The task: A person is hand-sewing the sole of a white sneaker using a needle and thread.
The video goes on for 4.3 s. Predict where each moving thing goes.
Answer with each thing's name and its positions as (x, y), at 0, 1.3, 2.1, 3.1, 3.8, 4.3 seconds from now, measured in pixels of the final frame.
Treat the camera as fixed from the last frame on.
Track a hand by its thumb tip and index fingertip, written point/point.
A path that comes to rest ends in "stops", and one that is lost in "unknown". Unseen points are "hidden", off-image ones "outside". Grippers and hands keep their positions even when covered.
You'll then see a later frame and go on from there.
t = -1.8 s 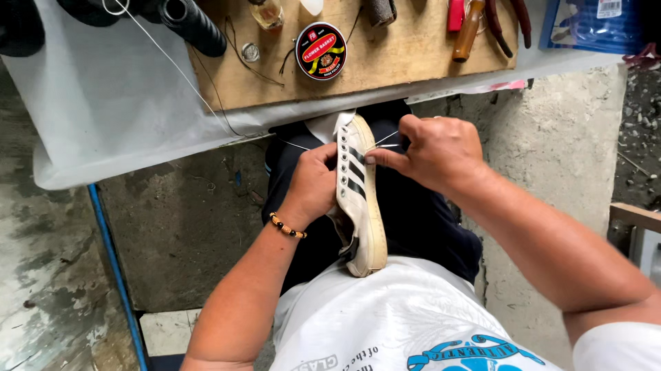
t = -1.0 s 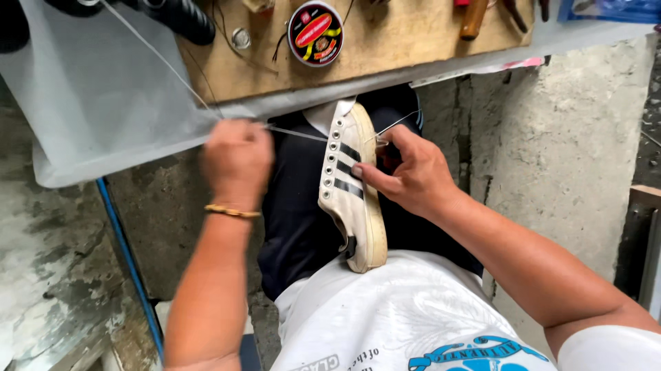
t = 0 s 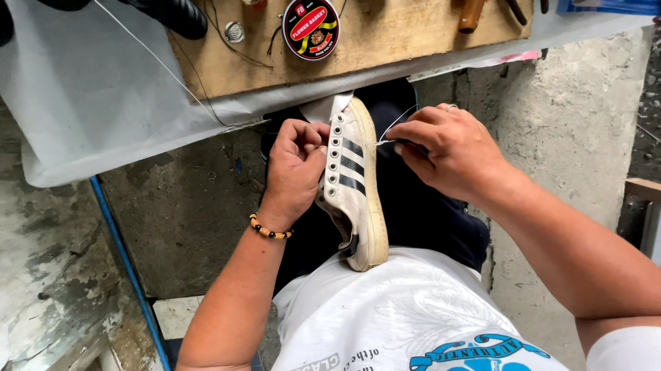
white sneaker with black stripes: (355, 183) (372, 189) (363, 186) stops
sewing awl with dark handle: (389, 142) hidden hidden hidden (385, 159) (385, 156)
white sewing thread: (393, 124) (430, 105) (389, 123) (389, 131) (396, 138) (396, 138)
left hand: (324, 148)/(315, 141) (369, 190)/(338, 131) (315, 146)/(316, 138) (321, 141)/(293, 127) (353, 177)/(353, 162) (354, 175)/(353, 163)
right hand: (397, 147)/(392, 135) (407, 141)/(409, 160) (356, 158)/(391, 153) (413, 127)/(408, 112) (393, 164)/(376, 144) (392, 162)/(377, 149)

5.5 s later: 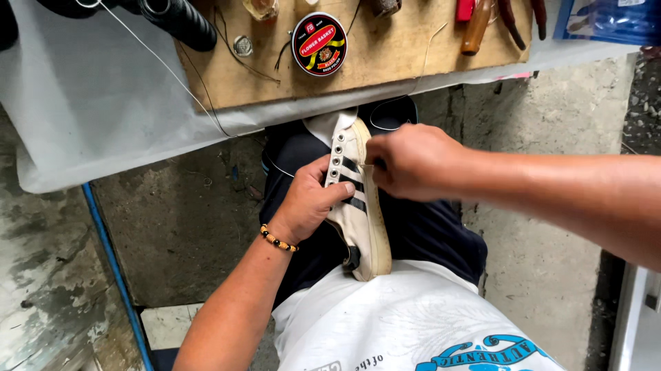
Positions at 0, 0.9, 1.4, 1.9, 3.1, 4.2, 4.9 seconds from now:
white sneaker with black stripes: (359, 198) (361, 196) (372, 206) (369, 205) stops
sewing awl with dark handle: (372, 165) (383, 158) (384, 164) (385, 169) (381, 165) (422, 175) (388, 171)
white sewing thread: (382, 125) (308, 157) (299, 151) (305, 149) (282, 169) (398, 163) (399, 153)
left hand: (354, 188)/(354, 168) (291, 165)/(276, 160) (377, 208)/(357, 165) (344, 186)/(348, 165) (332, 175)/(343, 165) (343, 170)/(339, 177) (336, 170)/(323, 167)
right hand: (374, 173)/(381, 165) (377, 169)/(380, 151) (380, 180)/(390, 171) (382, 177)/(380, 165) (379, 173)/(385, 161) (431, 160)/(411, 169) (394, 179)/(385, 169)

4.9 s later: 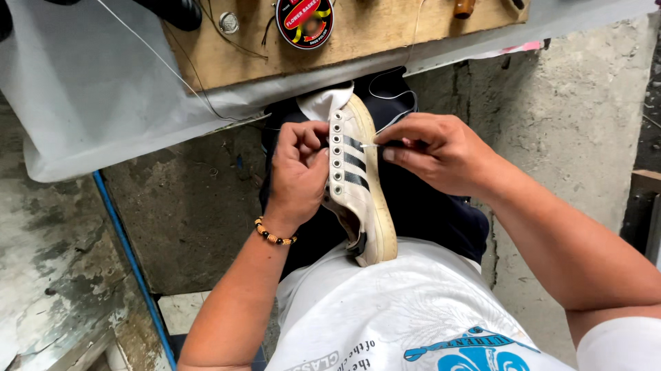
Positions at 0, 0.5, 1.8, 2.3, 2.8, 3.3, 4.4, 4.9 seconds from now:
sewing awl with dark handle: (380, 145) (397, 141) (390, 141) (390, 152) (392, 160) (387, 161) hidden (373, 150)
white sewing thread: (390, 126) (390, 140) (419, 110) (420, 113) (391, 112) (391, 112) (391, 112) (315, 161)
left hand: (329, 148)/(315, 145) (349, 148)/(343, 141) (353, 163)/(354, 164) (351, 185)/(360, 175) (369, 174)/(362, 157) (355, 178)/(352, 166) (349, 178)/(350, 161) (302, 170)/(303, 164)
right hand: (386, 154)/(377, 143) (416, 152)/(401, 147) (376, 146)/(376, 140) (378, 157)/(379, 148) (394, 172)/(384, 149) (394, 167)/(377, 150) (371, 164)/(374, 157) (383, 156)/(379, 144)

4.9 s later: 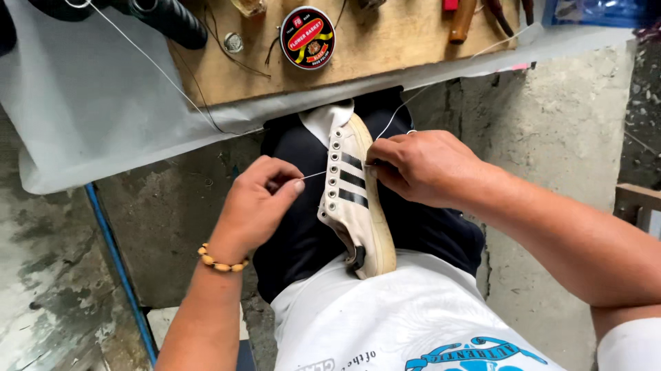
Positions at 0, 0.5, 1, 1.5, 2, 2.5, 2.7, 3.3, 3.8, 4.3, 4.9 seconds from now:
sewing awl with dark handle: (370, 165) (382, 155) (393, 145) (409, 161) (383, 161) (381, 160) (382, 162) (385, 164) (603, 97) (379, 162) (385, 164)
white sewing thread: (313, 175) (389, 121) (386, 129) (386, 157) (381, 136) (383, 139) (385, 139) (385, 139) (422, 131) (378, 148) (383, 150)
left hand: (300, 184)/(301, 178) (359, 179)/(356, 164) (357, 174)/(349, 159) (351, 166)/(347, 153) (280, 166)/(277, 151) (317, 171)/(315, 163) (322, 176)/(315, 173) (326, 174)/(319, 170) (349, 172)/(347, 162) (358, 168)/(354, 161) (355, 183)/(354, 180)
right hand: (380, 171)/(376, 159) (367, 172)/(378, 161) (364, 167)/(410, 147) (412, 151)/(399, 159) (385, 170)/(379, 158) (386, 164)/(380, 156) (388, 167)/(381, 157) (392, 167)/(387, 159) (641, 100)/(644, 74) (374, 174)/(369, 152) (374, 168)/(372, 165)

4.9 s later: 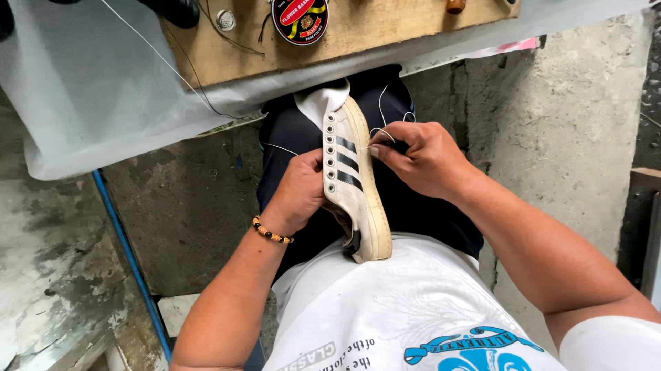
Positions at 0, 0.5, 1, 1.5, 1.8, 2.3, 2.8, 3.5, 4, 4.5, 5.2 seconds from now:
sewing awl with dark handle: (384, 144) (385, 145) (402, 148) (383, 160) (382, 159) (378, 156) hidden hidden (367, 148) (384, 151) (408, 155)
white sewing thread: (382, 131) (382, 130) (391, 132) (390, 132) (390, 132) (390, 132) (390, 132) (390, 132) (306, 164) (269, 151) (388, 122)
left hand: (354, 164)/(353, 161) (353, 175)/(356, 164) (370, 180)/(357, 156) (348, 181)/(346, 170) (347, 181)/(345, 169) (345, 180)/(343, 168) (345, 181)/(343, 169) (343, 176)/(342, 160) (304, 172)/(305, 157) (332, 152)/(339, 146) (354, 152)/(349, 144)
right hand: (373, 148)/(371, 145) (372, 148)/(371, 145) (413, 163)/(397, 149) (385, 166)/(370, 148) (386, 166)/(369, 149) (382, 160)/(363, 147) (375, 158)/(362, 156) (366, 167)/(369, 155) (373, 158)/(372, 144) (368, 150)/(371, 135) (373, 153)/(370, 156)

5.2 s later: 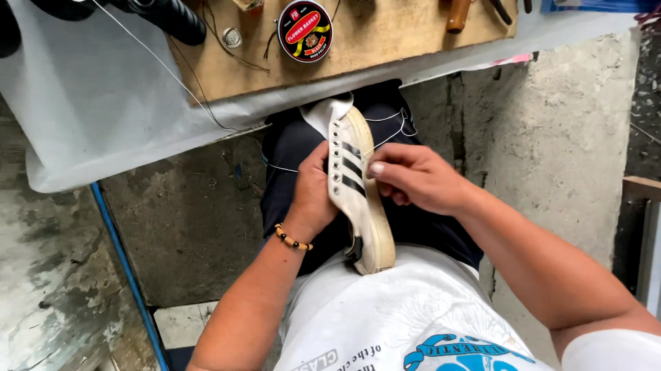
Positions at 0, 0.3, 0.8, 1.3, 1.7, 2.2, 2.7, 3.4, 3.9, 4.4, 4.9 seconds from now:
sewing awl with dark handle: (410, 170) (423, 172) (380, 167) (384, 155) (461, 141) (406, 156) (380, 163) (381, 162) (388, 164) (382, 168) (381, 172)
white sewing thread: (390, 137) (395, 164) (385, 142) (388, 137) (411, 138) (393, 126) (378, 137) (380, 144) (385, 141) stops
left hand: (357, 166)/(352, 158) (368, 161)/(359, 148) (272, 167)/(273, 156) (343, 164)/(330, 159) (353, 198)/(356, 171) (354, 186)/(353, 179) (336, 205)/(345, 201) (355, 173)/(354, 170) (348, 180)/(355, 168) (358, 186)/(350, 173) (354, 190)/(348, 182)
right hand: (375, 167)/(373, 170) (428, 172)/(413, 178) (386, 175)/(374, 169) (391, 158)/(385, 150) (470, 138)/(450, 134) (394, 158)/(379, 139) (372, 164)/(372, 154) (370, 166)/(370, 160) (381, 171)/(379, 151) (390, 176)/(376, 160) (384, 181)/(370, 164)

